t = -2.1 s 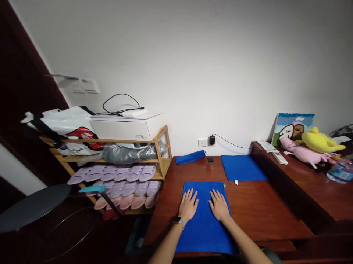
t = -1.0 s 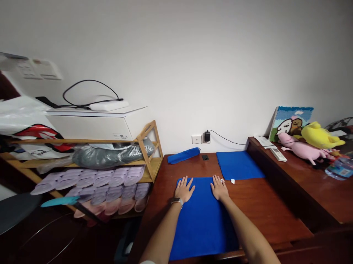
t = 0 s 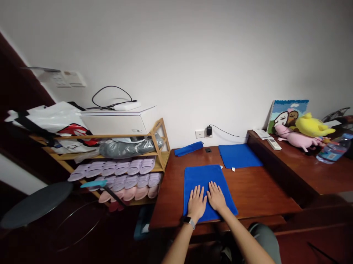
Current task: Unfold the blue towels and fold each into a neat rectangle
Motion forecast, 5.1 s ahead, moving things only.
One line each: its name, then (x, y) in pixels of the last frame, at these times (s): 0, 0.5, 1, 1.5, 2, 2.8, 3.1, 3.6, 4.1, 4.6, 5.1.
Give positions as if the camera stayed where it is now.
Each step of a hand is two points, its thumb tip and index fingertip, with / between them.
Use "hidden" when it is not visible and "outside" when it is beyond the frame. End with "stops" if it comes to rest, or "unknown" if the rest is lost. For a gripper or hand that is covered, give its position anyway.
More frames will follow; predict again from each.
left hand: (204, 195)/(203, 185) (198, 198)/(197, 188) (197, 204)/(193, 193) (197, 199)/(194, 189) (199, 201)/(197, 191) (197, 205)/(195, 191) (194, 206)/(195, 191) (198, 205)/(196, 192) (198, 204)/(197, 192) (199, 204)/(197, 192) (199, 207)/(197, 195)
right hand: (207, 191)/(208, 182) (215, 193)/(217, 184) (219, 199)/(221, 189) (218, 195)/(219, 186) (214, 197)/(215, 188) (219, 199)/(219, 190) (218, 202)/(217, 192) (219, 200)/(221, 190) stops

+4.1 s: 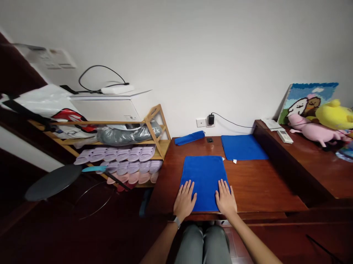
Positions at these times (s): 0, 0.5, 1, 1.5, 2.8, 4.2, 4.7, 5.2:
left hand: (195, 194)/(194, 182) (196, 194)/(194, 182) (195, 197)/(194, 185) (200, 168)/(202, 162) (199, 182)/(198, 173) (196, 186)/(195, 176) (196, 194)/(195, 183) (194, 194)/(193, 183)
right hand: (217, 191)/(219, 181) (217, 191)/(220, 181) (217, 193)/(219, 183) (202, 167)/(202, 161) (205, 181)/(208, 173) (213, 181)/(215, 172) (207, 190)/(209, 180) (214, 188)/(215, 178)

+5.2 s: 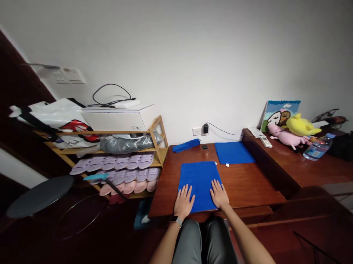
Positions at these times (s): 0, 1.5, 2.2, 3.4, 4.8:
blue towel: (201, 185) (208, 189) (232, 165) (235, 153) (235, 153)
blue towel: (186, 146) (186, 146) (186, 146) (186, 146) (202, 153)
left hand: (193, 195)/(192, 185) (200, 167)/(196, 166) (212, 149)/(213, 147) (168, 178)/(169, 174) unknown
right hand: (210, 189)/(211, 180) (233, 179)/(232, 178) (250, 149)/(247, 147) (187, 161)/(183, 160) (260, 100)/(277, 58)

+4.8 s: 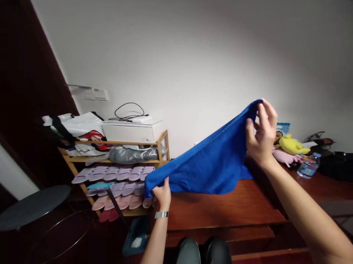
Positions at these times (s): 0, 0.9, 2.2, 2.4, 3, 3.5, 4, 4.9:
blue towel: (207, 163) (206, 199) (207, 202) stops
right hand: (249, 124)/(257, 102) (239, 185)/(238, 179) (221, 196)/(219, 189) (209, 192)/(208, 186) (238, 187)/(237, 183) (211, 190)/(210, 184) (242, 189)/(243, 185) (238, 188)/(239, 183)

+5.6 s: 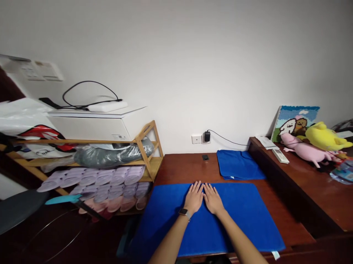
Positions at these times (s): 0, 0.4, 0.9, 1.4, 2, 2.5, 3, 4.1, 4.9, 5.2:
left hand: (201, 193)/(202, 184) (167, 193)/(164, 185) (182, 196)/(182, 186) (165, 203)/(164, 193) (191, 217)/(193, 204) (153, 222)/(154, 209) (179, 210)/(180, 199) (196, 195)/(197, 185) (165, 193)/(162, 185) (199, 194)/(201, 185)
right hand: (204, 194)/(204, 185) (246, 190)/(246, 183) (229, 193)/(229, 184) (246, 197)/(246, 189) (226, 208)/(224, 197) (263, 221)/(260, 208) (229, 203)/(228, 193) (214, 196)/(212, 185) (250, 190)/(250, 183) (208, 193)/(207, 183)

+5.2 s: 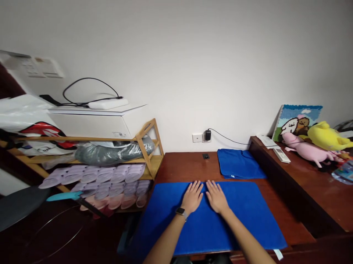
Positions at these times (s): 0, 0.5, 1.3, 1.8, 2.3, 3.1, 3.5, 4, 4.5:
left hand: (199, 193)/(200, 184) (161, 194)/(159, 186) (155, 213)/(154, 202) (170, 216)/(171, 203) (173, 215)/(172, 202) (174, 193)/(172, 184) (164, 194)/(162, 185) (199, 193)/(202, 184) (169, 193)/(168, 184)
right hand: (208, 192)/(207, 182) (252, 192)/(251, 184) (250, 210)/(250, 200) (224, 211)/(224, 199) (231, 210)/(230, 199) (232, 190)/(233, 182) (250, 190)/(252, 183) (203, 195)/(203, 185) (237, 191)/(238, 183)

